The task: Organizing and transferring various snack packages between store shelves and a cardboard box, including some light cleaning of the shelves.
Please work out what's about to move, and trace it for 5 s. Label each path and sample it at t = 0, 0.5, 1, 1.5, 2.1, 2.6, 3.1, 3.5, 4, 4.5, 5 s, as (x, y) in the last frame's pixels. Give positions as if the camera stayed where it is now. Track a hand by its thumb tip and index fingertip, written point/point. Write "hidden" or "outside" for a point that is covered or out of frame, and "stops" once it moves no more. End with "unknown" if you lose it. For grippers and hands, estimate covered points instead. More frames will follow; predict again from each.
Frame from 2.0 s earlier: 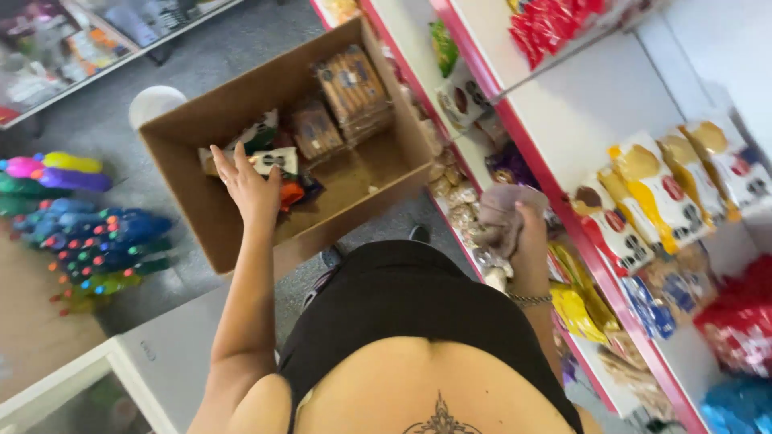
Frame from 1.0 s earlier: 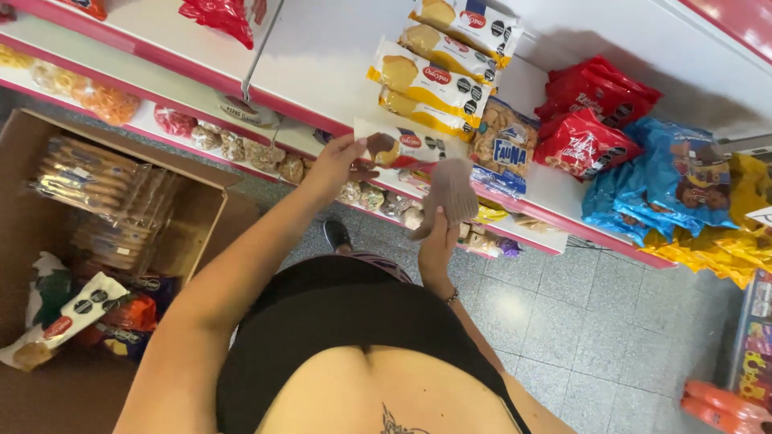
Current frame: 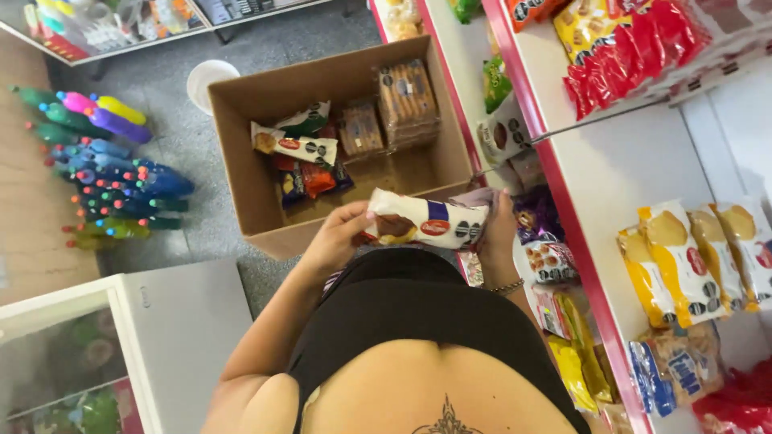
mauve cleaning cloth: (478, 200) (515, 240) (529, 253) (521, 284) (620, 250) (503, 180) (498, 194) (518, 234) (541, 272) (555, 288) (619, 222)
red and white cookie pack: (427, 222) (288, 160) (307, 175) stops
yellow and white cookie pack: (682, 263) (682, 263) (682, 263) (671, 243) (595, 221) (460, 206) (381, 191) (286, 143) (294, 141) stops
yellow and white cookie pack: (645, 277) (645, 277) (645, 277) (645, 277) (645, 277) (645, 277) (645, 277) (645, 277) (645, 277) (638, 254) (573, 220)
left hand: (375, 210)/(379, 211) (254, 155)/(252, 156) (392, 154)/(392, 136) (637, 187)/(619, 184) (596, 213)/(602, 216) (426, 195)/(436, 204) (317, 173)/(326, 169) (244, 131)/(240, 131) (497, 182)/(502, 150) (623, 209)/(612, 208) (584, 212)/(593, 218)
right hand: (499, 184)/(486, 189) (549, 220)/(521, 227) (550, 242)/(544, 243) (543, 282)/(529, 289) (584, 258)/(618, 252) (530, 173)/(512, 178) (514, 166)/(509, 176) (536, 207)/(521, 211) (562, 260)/(555, 263) (571, 290)/(562, 298) (597, 237)/(622, 224)

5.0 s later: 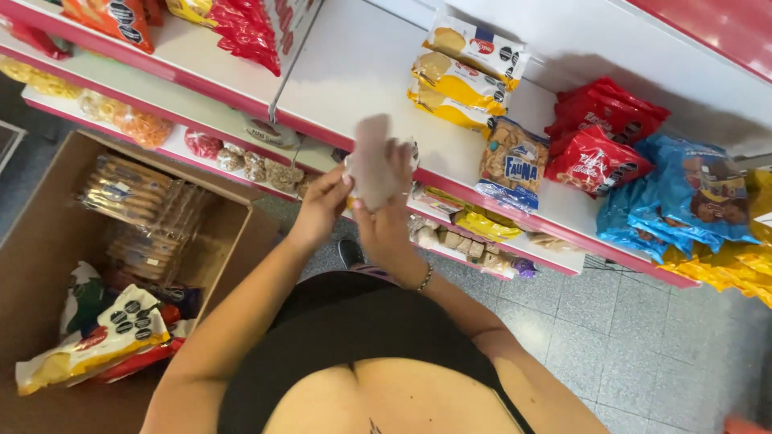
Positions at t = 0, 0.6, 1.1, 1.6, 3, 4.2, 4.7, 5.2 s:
mauve cleaning cloth: (374, 163) (311, 184) (382, 169) (376, 191) (397, 125) (313, 191) (355, 246) (391, 220)
yellow and white cookie pack: (355, 183) (279, 242) (151, 283) (67, 321) stops
yellow and white cookie pack: (460, 82) (460, 82) hidden hidden (365, 143) (97, 359) (183, 345) (174, 348)
left hand: (352, 173)/(364, 169) (218, 277)/(236, 261) (81, 346)/(93, 322) (64, 318)/(25, 324) (349, 130)/(360, 136) outside (137, 394)/(124, 396) (280, 256)/(272, 239)
right hand: (373, 189)/(378, 162) (310, 173)/(307, 172) (390, 137)/(378, 162) (378, 179)/(372, 184) (395, 156)/(406, 127) (305, 162)/(309, 172) (346, 234)/(355, 222) (397, 228)/(397, 216)

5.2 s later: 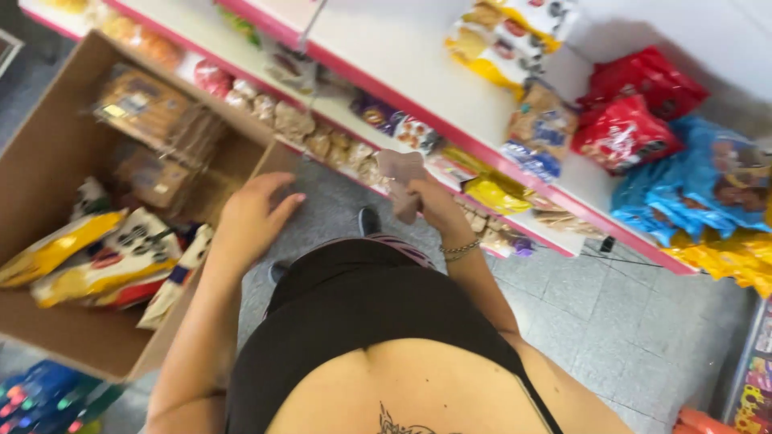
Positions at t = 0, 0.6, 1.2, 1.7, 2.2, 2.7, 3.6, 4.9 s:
mauve cleaning cloth: (403, 181) (450, 167) (458, 95) (321, 105) (340, 157) (373, 179) (446, 180) (320, 95)
yellow and white cookie pack: (491, 52) (486, 50) (416, 85) (310, 165) (258, 206) (126, 264) stops
yellow and white cookie pack: (537, 14) (537, 14) (537, 14) (537, 14) (537, 14) (537, 14) outside (297, 160)
left hand: (298, 193)/(290, 177) (451, 23)/(437, 29) (385, 76)/(386, 83) (280, 189)/(306, 195) (122, 259)/(155, 260) (37, 326)/outside outside (250, 192)/(268, 197)
right hand: (408, 189)/(409, 177) (457, 180)/(454, 155) (432, 140)/(439, 118) (336, 83)/(326, 95) (332, 108)/(326, 131) (376, 169)/(368, 160) (462, 182)/(451, 169) (324, 81)/(319, 76)

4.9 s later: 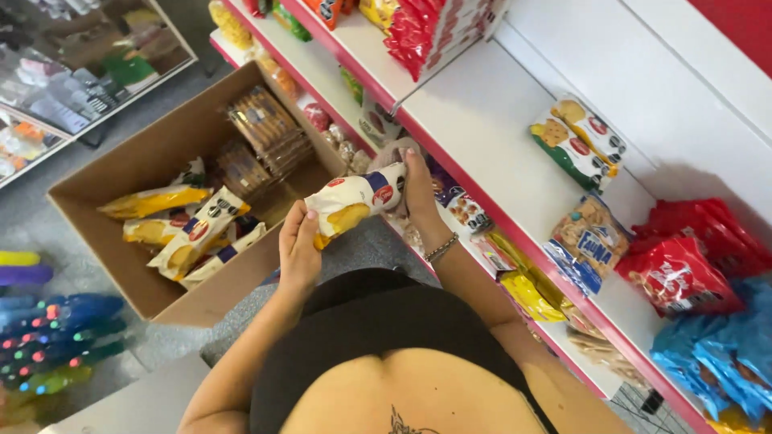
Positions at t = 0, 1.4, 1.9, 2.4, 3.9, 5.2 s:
mauve cleaning cloth: (393, 157) (475, 251) (493, 262) (507, 249) (506, 223) (489, 260)
yellow and white cookie pack: (356, 200) (173, 205) stops
green and white cookie pack: (569, 153) (569, 153) (569, 153) (550, 154) (286, 183) hidden
left hand: (310, 209)/(322, 219) (340, 160)/(318, 121) (505, 114)/(503, 113) (522, 138)/(519, 137) (209, 186)/(212, 191) (524, 108)/(517, 113)
right hand: (400, 148)/(397, 143) (476, 255)/(477, 241) (501, 272)/(496, 252) (519, 244)/(523, 233) (524, 195)/(510, 203) (487, 271)/(491, 251)

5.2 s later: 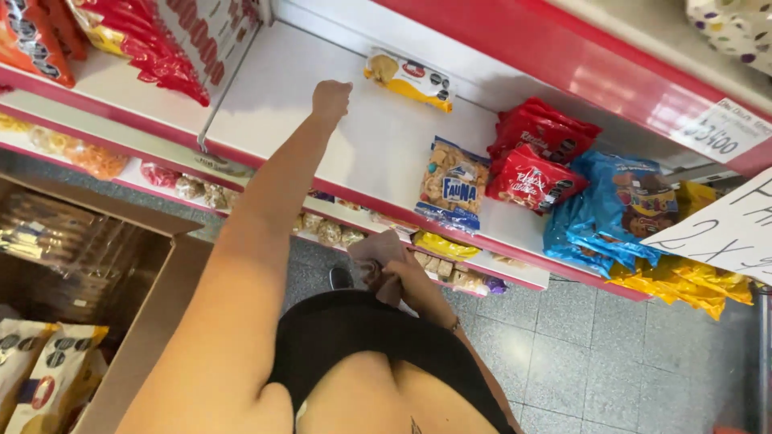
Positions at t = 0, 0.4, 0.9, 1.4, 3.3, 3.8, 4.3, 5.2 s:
mauve cleaning cloth: (380, 259) (411, 268) (293, 205) (280, 266) hidden (297, 236) (415, 278) (476, 263)
yellow and white cookie pack: (410, 78) (404, 82) (344, 223) (218, 277) outside stops
left hand: (351, 86)/(349, 93) (363, 71)/(362, 71) (281, 220)/(291, 218) (162, 312)/(163, 316) (257, 287)/(255, 268) (328, 265)/(328, 253) (391, 217)/(391, 210) (446, 180)/(431, 181)
right hand: (381, 273)/(380, 247) (409, 272)/(414, 249) (278, 236)/(279, 191) (261, 216)/(256, 226) unknown

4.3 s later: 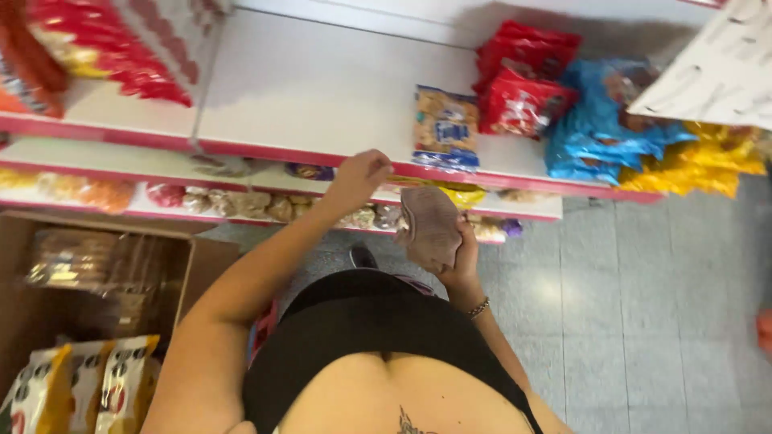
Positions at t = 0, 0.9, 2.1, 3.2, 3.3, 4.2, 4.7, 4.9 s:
mauve cleaning cloth: (429, 227) (484, 198) (277, 134) (366, 220) (373, 218) (480, 197) (347, 117) (359, 161)
blue Fauna cookie bag: (445, 128) (443, 127) (311, 199) (75, 431) stops
blue Fauna cookie bag: hidden hidden (442, 134) (442, 134) (442, 134) (424, 127) (331, 196) (290, 245)
left hand: (393, 174)/(392, 167) (438, 127)/(423, 132) (321, 224)/(315, 210) (138, 337)/(93, 333) (219, 273)/(192, 254) (430, 123)/(427, 123) (325, 212)/(320, 220) (268, 270)/(263, 278)
right hand: (460, 213)/(441, 208) (512, 186)/(490, 182) (288, 155)/(274, 125) (370, 206)/(369, 207) (380, 205)/(380, 211) (475, 207)/(467, 201) (354, 133)/(351, 112) (378, 133)/(363, 134)

